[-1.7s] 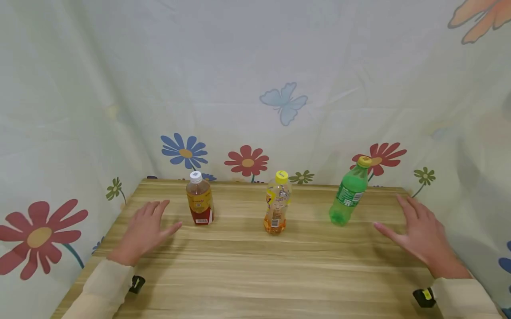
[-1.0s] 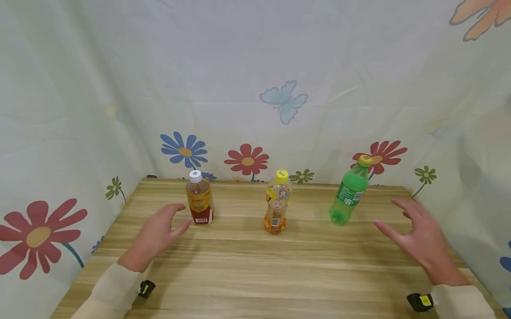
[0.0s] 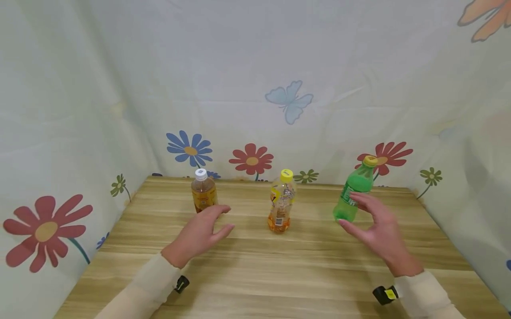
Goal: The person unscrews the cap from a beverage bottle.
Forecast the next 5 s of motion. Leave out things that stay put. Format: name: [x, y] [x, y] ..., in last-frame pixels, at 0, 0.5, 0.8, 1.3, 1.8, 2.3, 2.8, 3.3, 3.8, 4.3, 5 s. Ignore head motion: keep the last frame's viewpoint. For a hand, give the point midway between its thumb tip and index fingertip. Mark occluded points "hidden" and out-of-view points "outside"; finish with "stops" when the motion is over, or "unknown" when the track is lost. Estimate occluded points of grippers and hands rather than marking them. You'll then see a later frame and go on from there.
clear iced tea bottle with yellow label and cap: [281, 204] [281, 204] [281, 204] [281, 204] [281, 204] [281, 204] [283, 200] [286, 200] [286, 203] [284, 209] [280, 225]
left hand: [237, 216] [251, 213] [258, 210] [272, 209] [275, 209] [283, 206] [290, 203] [291, 201] [291, 204] [290, 212] [285, 233]
right hand: [346, 208] [332, 205] [326, 202] [313, 196] [295, 191] [286, 186] [284, 186] [286, 187] [291, 192] [294, 198] [291, 215]

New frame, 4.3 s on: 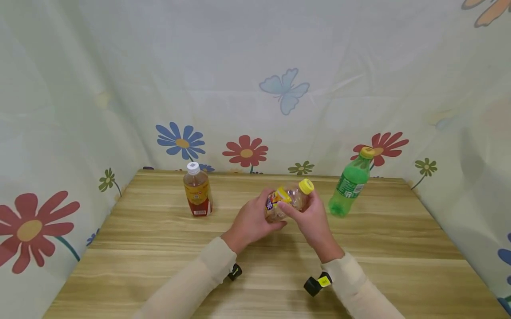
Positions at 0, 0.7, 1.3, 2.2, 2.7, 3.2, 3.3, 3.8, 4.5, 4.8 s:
clear iced tea bottle with yellow label and cap: [279, 204] [275, 220] [275, 231] stops
left hand: [285, 206] [280, 227] [278, 240] stops
right hand: [289, 192] [286, 209] [285, 222] [287, 225] [293, 221] [306, 215] stops

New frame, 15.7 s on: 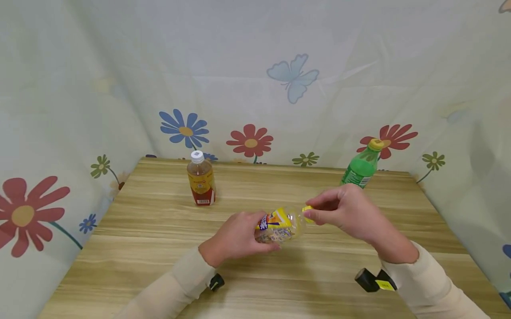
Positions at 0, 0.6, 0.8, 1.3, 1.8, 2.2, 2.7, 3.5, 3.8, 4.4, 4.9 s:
right hand: [308, 212] [306, 211] [306, 210] [309, 195] [309, 208] [309, 208] [309, 209] [311, 197] [310, 208] [310, 210] [310, 201]

